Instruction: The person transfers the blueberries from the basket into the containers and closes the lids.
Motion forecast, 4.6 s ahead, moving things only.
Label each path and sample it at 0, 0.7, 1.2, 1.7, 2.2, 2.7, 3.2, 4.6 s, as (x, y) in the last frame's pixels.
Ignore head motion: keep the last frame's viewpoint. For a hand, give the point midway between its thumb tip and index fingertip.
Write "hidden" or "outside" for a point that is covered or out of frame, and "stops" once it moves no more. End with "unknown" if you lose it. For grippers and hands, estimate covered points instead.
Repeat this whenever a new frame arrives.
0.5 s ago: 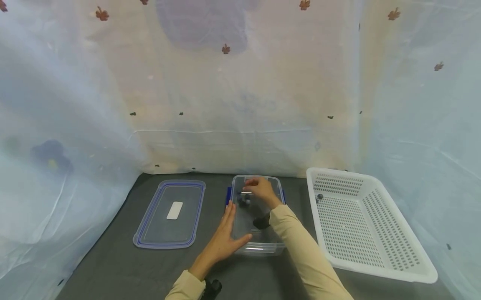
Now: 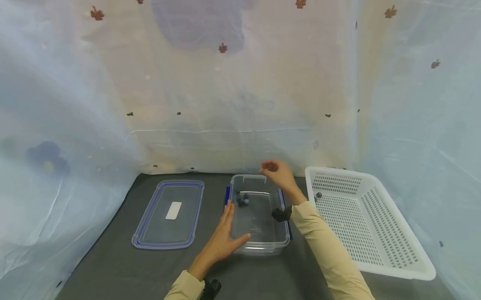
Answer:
blueberry: (316, 198) hidden hidden hidden hidden hidden (321, 178) (252, 160)
right hand: (258, 168) (309, 165) (320, 184) (316, 198) (315, 203) (316, 197) (320, 179) (251, 162)

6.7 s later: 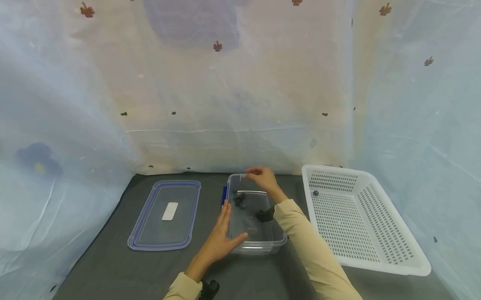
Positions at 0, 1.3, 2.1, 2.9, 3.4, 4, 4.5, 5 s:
blueberry: (316, 193) (316, 193) (315, 193) (321, 181) (311, 164) (257, 175) (239, 187) (236, 195)
right hand: (243, 174) (322, 181) (315, 193) (319, 184) (308, 166) (255, 177) (238, 188) (236, 195)

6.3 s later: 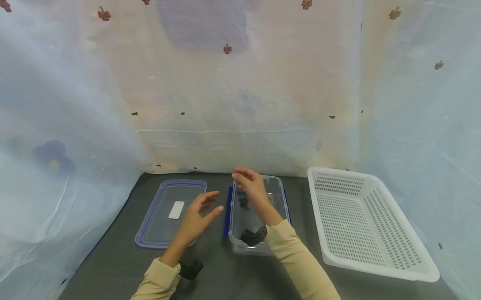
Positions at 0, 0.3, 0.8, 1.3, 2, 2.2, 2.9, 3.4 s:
clear lid with blue rim: (174, 213) (174, 213) (174, 213) (174, 213) (173, 213) (170, 212) (175, 195) (207, 180)
left hand: (217, 202) (190, 195) (162, 201) (148, 208) (141, 214) (137, 214) (139, 197) (170, 185)
right hand: (229, 174) (206, 188) (190, 210) (195, 213) (197, 218) (195, 218) (203, 197) (234, 178)

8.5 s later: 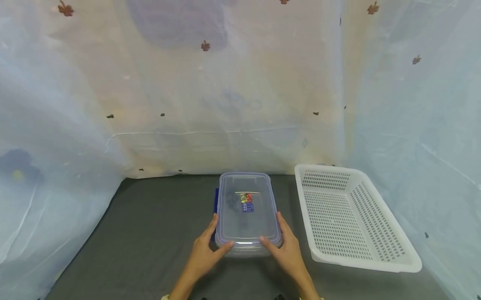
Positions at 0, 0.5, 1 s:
left hand: (221, 229) (220, 228) (207, 223)

